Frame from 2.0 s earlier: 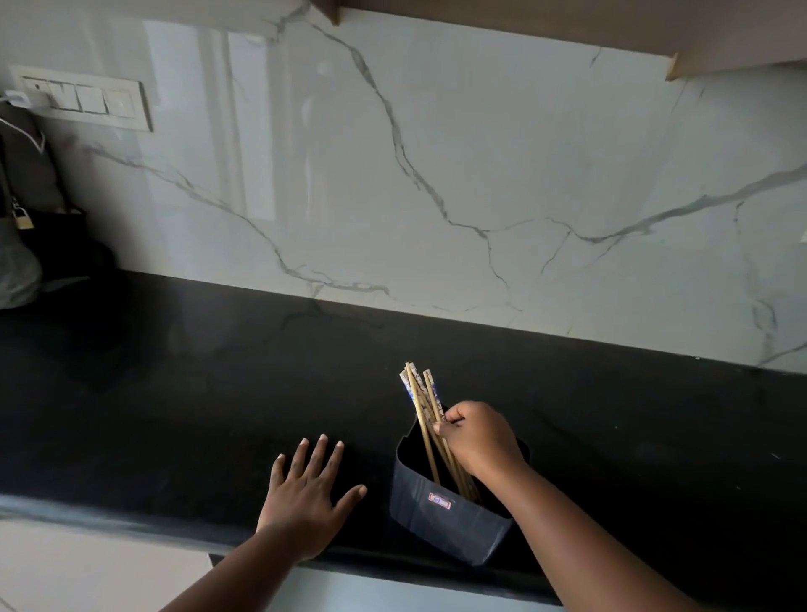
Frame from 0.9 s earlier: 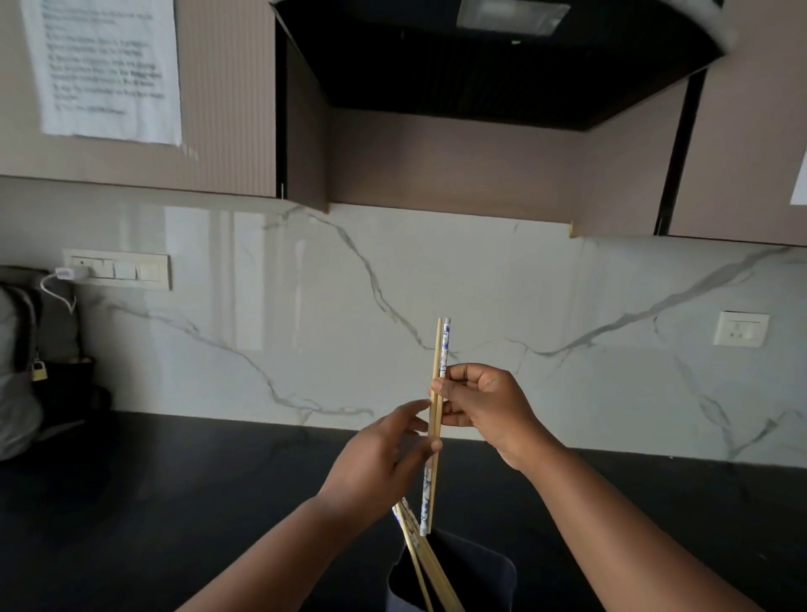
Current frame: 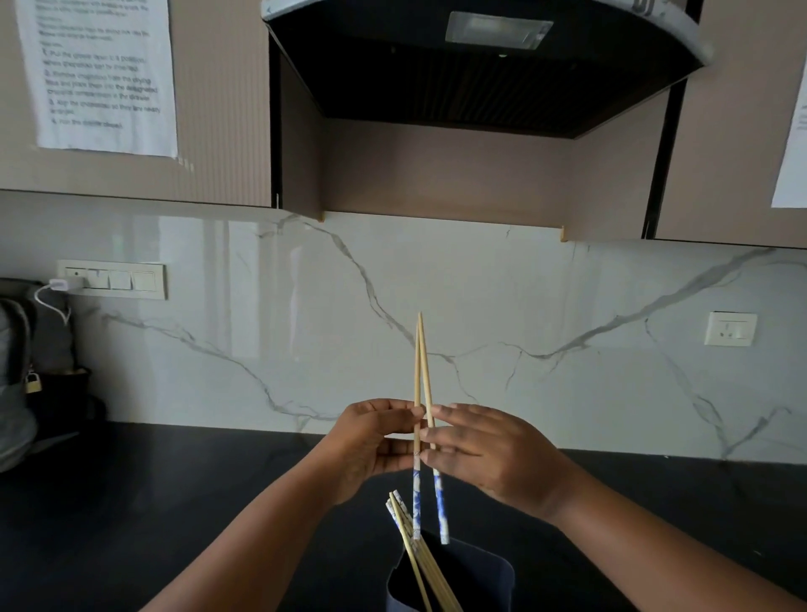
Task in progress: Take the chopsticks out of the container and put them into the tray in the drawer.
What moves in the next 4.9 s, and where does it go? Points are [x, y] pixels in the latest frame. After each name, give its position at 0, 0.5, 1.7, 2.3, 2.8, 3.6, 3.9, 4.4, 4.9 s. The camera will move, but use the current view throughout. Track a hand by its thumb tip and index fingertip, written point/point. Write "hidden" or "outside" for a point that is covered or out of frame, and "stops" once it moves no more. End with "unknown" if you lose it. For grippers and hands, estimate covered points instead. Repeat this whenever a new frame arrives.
pair of wooden chopsticks with blue-white ends: [425, 429] [433, 435] [441, 451] [442, 475] outside outside outside outside outside
left hand: [425, 417]/[431, 419] [438, 419]/[440, 419] [442, 450]/[452, 451] [381, 451]/[381, 477] outside/[325, 584] stops
right hand: [446, 451]/[424, 450] [450, 458]/[430, 454] [433, 426]/[432, 427] [430, 481]/[430, 473] outside outside outside outside outside

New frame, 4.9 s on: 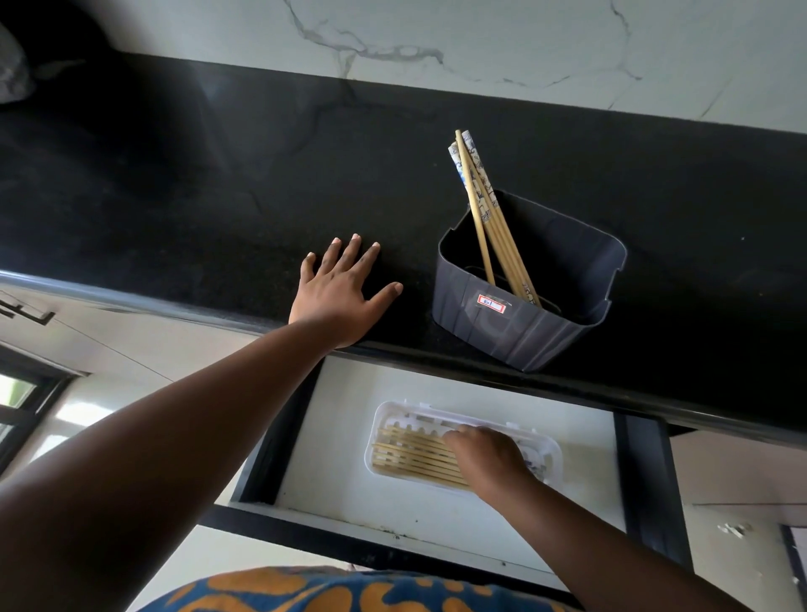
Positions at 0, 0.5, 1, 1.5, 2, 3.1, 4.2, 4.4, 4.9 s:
pair of wooden chopsticks with blue-white ends: hidden hidden hidden [494, 220] [571, 110] outside outside outside [546, 78]
left hand: [396, 283]/[375, 239] [396, 282]/[376, 239] [397, 285]/[373, 239] [396, 285]/[372, 237] [399, 289]/[370, 239] outside outside outside outside/[543, 14]
right hand: [470, 453]/[454, 445] [453, 432]/[438, 422] [491, 184]/[491, 182] [493, 205]/[497, 202] [564, 53]/[562, 41] outside outside [554, 50]/[546, 50] [513, 166]/[513, 160]

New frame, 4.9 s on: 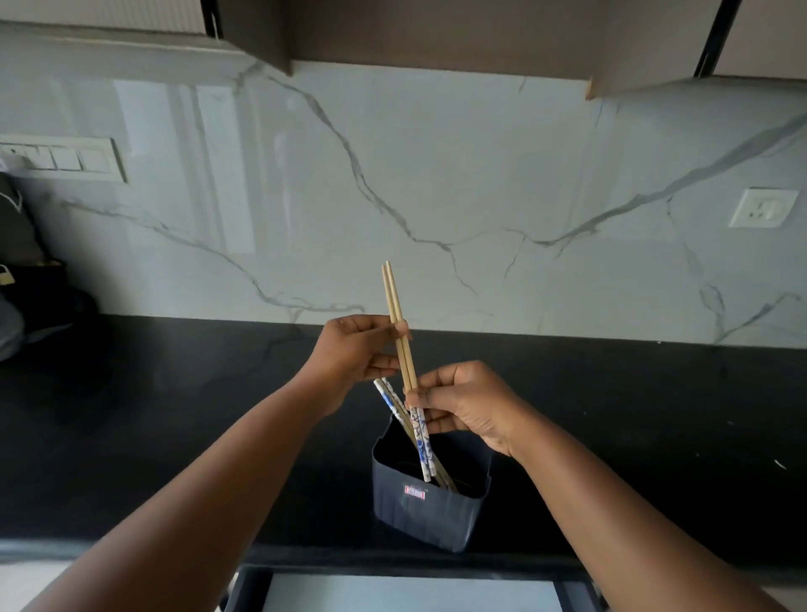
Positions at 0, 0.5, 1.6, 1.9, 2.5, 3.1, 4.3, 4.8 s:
pair of wooden chopsticks with blue-white ends: [409, 371] outside outside outside hidden hidden hidden hidden
small bunch of wooden chopsticks with blue-white ends: [417, 438] [417, 438] [417, 438] [417, 438] [412, 428] [418, 426] [406, 325] [405, 274]
left hand: [405, 321]/[407, 333] [343, 479]/[325, 455] [345, 496]/[325, 457] [346, 496]/[324, 456] [349, 498]/[325, 457] [349, 498]/[326, 456] [413, 326]/[410, 302] [392, 282]/[399, 287]
right hand: [406, 403]/[406, 399] outside outside [396, 577]/[403, 581] [404, 419]/[410, 415] [413, 415]/[424, 425] [403, 279]/[401, 280] [447, 277]/[411, 263]

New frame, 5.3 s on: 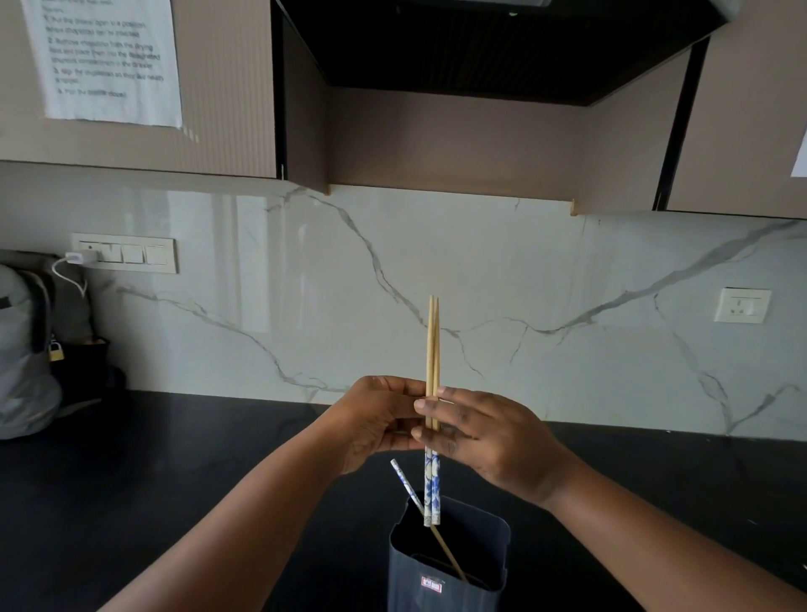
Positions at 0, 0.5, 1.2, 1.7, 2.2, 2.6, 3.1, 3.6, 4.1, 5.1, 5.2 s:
small bunch of wooden chopsticks with blue-white ends: [432, 410] [430, 395] outside outside outside outside hidden hidden hidden hidden hidden
single wooden chopstick with blue-white end: [430, 522] [430, 522] [430, 522] [430, 522] [430, 522] [430, 522] [426, 508] [430, 453] [428, 428] outside outside
left hand: [426, 409]/[441, 402] [436, 398]/[437, 390] [361, 539]/[345, 537] [362, 588]/[336, 545] [363, 587]/[337, 543] [361, 588]/[333, 542] [361, 586]/[333, 539] [361, 586]/[332, 539] [416, 446]/[413, 412] [358, 455]/[366, 484] [350, 485]/[353, 518]
right hand: [444, 425]/[416, 423] [424, 430]/[429, 424] outside outside outside [427, 534]/[429, 545] [439, 513]/[437, 518] [421, 457]/[427, 460] [436, 408]/[431, 418] outside outside

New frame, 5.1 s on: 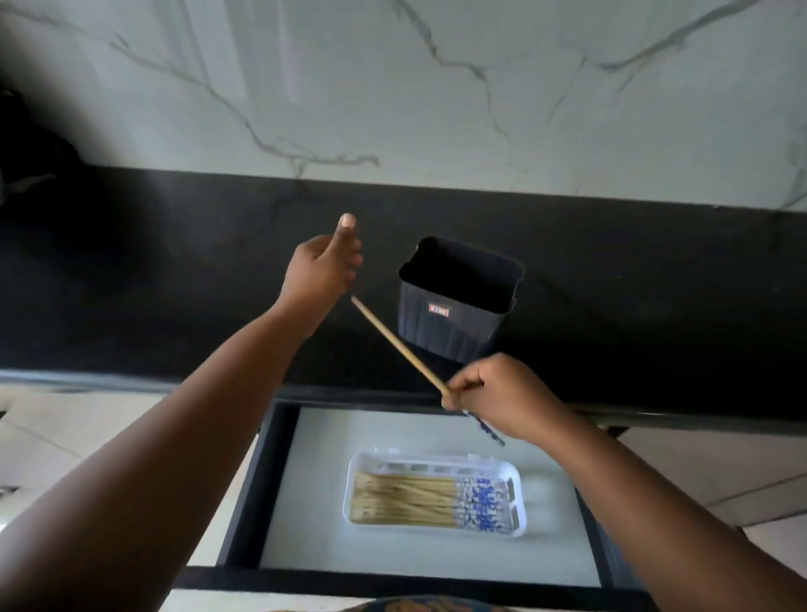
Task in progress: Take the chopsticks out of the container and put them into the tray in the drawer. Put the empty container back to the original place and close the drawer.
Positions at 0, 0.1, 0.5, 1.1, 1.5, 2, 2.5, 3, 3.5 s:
single wooden chopstick with blue-white end: [427, 372] [422, 426] [447, 507] [432, 498] [423, 509] hidden hidden hidden hidden
kitchen drawer with black rim and handle: [426, 498] [426, 498] [426, 498] [426, 498] [426, 498] [454, 550] [459, 579] [444, 484] [438, 441]
left hand: [349, 212]/[362, 247] [343, 248]/[351, 283] [370, 349]/[346, 316] [370, 348]/[347, 313] [365, 359]/[345, 323] [385, 579]/[340, 491] outside/[323, 597] [374, 533]/[345, 462] [400, 287]/[356, 253]
right hand: [440, 404]/[444, 403] [442, 448]/[440, 447] [469, 511]/[472, 524] [458, 502]/[461, 503] [475, 495]/[465, 498] [516, 600]/[512, 566] outside [526, 547]/[537, 472] [478, 341]/[532, 299]

